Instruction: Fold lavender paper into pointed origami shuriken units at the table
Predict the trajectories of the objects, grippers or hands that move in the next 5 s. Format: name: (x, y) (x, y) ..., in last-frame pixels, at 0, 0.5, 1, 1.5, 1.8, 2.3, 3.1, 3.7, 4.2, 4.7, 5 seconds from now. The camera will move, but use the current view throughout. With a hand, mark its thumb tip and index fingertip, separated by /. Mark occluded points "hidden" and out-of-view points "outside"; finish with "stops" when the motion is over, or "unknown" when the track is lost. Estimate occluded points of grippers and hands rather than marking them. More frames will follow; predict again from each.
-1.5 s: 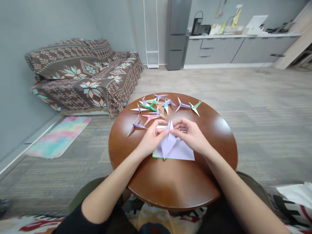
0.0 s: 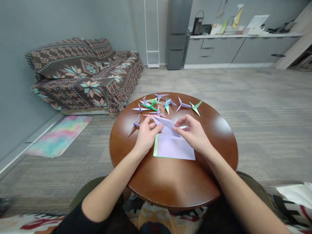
partly folded lavender origami paper: (167, 126) (165, 134) (170, 127) (170, 131) (171, 131) (171, 135) (171, 133) (173, 137) (173, 137) stops
left hand: (167, 125)/(161, 118) (170, 127)/(169, 124) (173, 132)/(170, 124) (170, 128)/(166, 129) (175, 134)/(171, 130) (174, 134)/(170, 128) (170, 132)/(172, 126) (175, 137)/(174, 132) (176, 138)/(175, 133) (175, 134)/(176, 131) (175, 133)/(177, 131)
right hand: (172, 128)/(178, 127) (170, 132)/(173, 119) (175, 126)/(180, 126) (175, 127)/(180, 129) (174, 127)/(180, 128) (173, 134)/(174, 136) (176, 129)/(175, 128) (175, 128)/(179, 123) (172, 128)/(175, 134) stops

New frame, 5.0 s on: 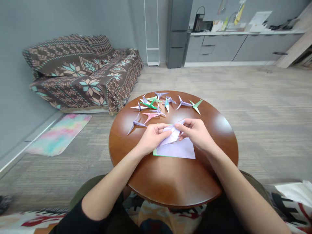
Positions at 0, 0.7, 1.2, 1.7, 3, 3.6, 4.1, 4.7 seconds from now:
partly folded lavender origami paper: (172, 134) (171, 130) (172, 130) (171, 126) (170, 126) (170, 125) (169, 125) (169, 128)
left hand: (175, 132)/(177, 130) (174, 130)/(172, 129) (176, 132)/(172, 131) (172, 127)/(170, 128) (174, 128)/(170, 131) (171, 126)/(170, 128) (171, 127)/(170, 130) (168, 123)/(165, 129)
right hand: (173, 125)/(175, 130) (172, 126)/(173, 130) (174, 125)/(178, 120) (171, 130)/(173, 129) (172, 128)/(176, 130) (172, 129)/(174, 131) (172, 128)/(175, 132) (172, 131)/(176, 128)

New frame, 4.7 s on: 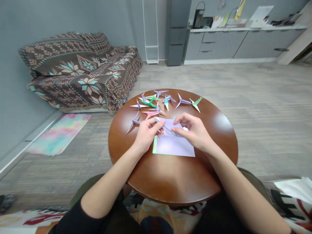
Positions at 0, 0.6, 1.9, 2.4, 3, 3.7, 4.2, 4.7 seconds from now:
partly folded lavender origami paper: (168, 126) (167, 126) (170, 132) (168, 131) (166, 130) (159, 124) (159, 125) (156, 122)
left hand: (167, 122)/(165, 128) (161, 116)/(161, 123) (168, 126)/(161, 122) (172, 127)/(170, 127) (168, 124)/(165, 125) (167, 123)/(160, 118) (168, 122)/(160, 117) (169, 124)/(162, 120)
right hand: (171, 129)/(176, 126) (170, 131)/(176, 127) (172, 131)/(175, 131) (169, 130)/(177, 134) (167, 129)/(172, 137) (168, 132)/(173, 137) (169, 132)/(172, 136) (170, 132)/(171, 134)

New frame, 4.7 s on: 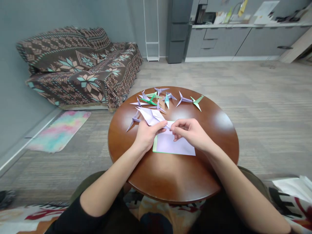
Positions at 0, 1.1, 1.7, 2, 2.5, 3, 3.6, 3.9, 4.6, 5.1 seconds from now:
partly folded lavender origami paper: (156, 120) (165, 125) (168, 127) (169, 130) (168, 132) (169, 130) (169, 135) (169, 131) stops
left hand: (169, 122)/(162, 117) (178, 136)/(174, 130) (182, 139)/(176, 138) (173, 125)/(170, 124) (172, 125)/(169, 127) (171, 123)/(168, 123) (172, 132)/(170, 133) (167, 128)/(165, 130) (160, 131)/(160, 135) (174, 132)/(174, 131)
right hand: (170, 130)/(171, 132) (172, 125)/(173, 128) (169, 127)/(175, 132) (170, 130)/(176, 133) (170, 132)/(173, 134) (171, 128)/(175, 132) (173, 134)/(173, 137) (178, 131)/(177, 134) (179, 129)/(178, 132) (174, 126)/(177, 124)

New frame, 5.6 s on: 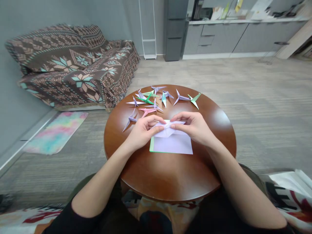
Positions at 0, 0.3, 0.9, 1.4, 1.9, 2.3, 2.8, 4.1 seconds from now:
right hand: (170, 127)/(171, 123) (169, 128)/(170, 126) (167, 128)/(171, 129) (169, 124)/(172, 128) (168, 126)/(169, 127) (168, 125)/(170, 127) (167, 127)/(170, 128) (173, 128)/(174, 131)

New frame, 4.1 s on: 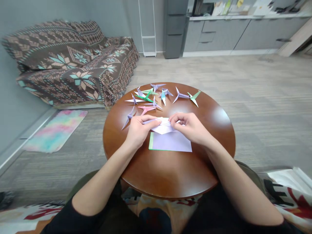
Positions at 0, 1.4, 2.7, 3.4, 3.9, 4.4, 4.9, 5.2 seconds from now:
partly folded lavender origami paper: (164, 127) (161, 138) (161, 135) (165, 130) (159, 140) (165, 131) (166, 129) (167, 127)
left hand: (162, 122)/(161, 121) (170, 130)/(167, 132) (165, 131)/(164, 133) (162, 130)/(163, 132) (169, 131)/(163, 128) (166, 131)/(163, 128) (162, 126)/(164, 127) (167, 127)/(168, 126)
right hand: (172, 126)/(173, 129) (172, 122)/(173, 126) (172, 125)/(173, 128) (176, 126)/(176, 127) (169, 129)/(169, 132) (176, 121)/(177, 123) (171, 126)/(172, 131) (168, 125)/(173, 130)

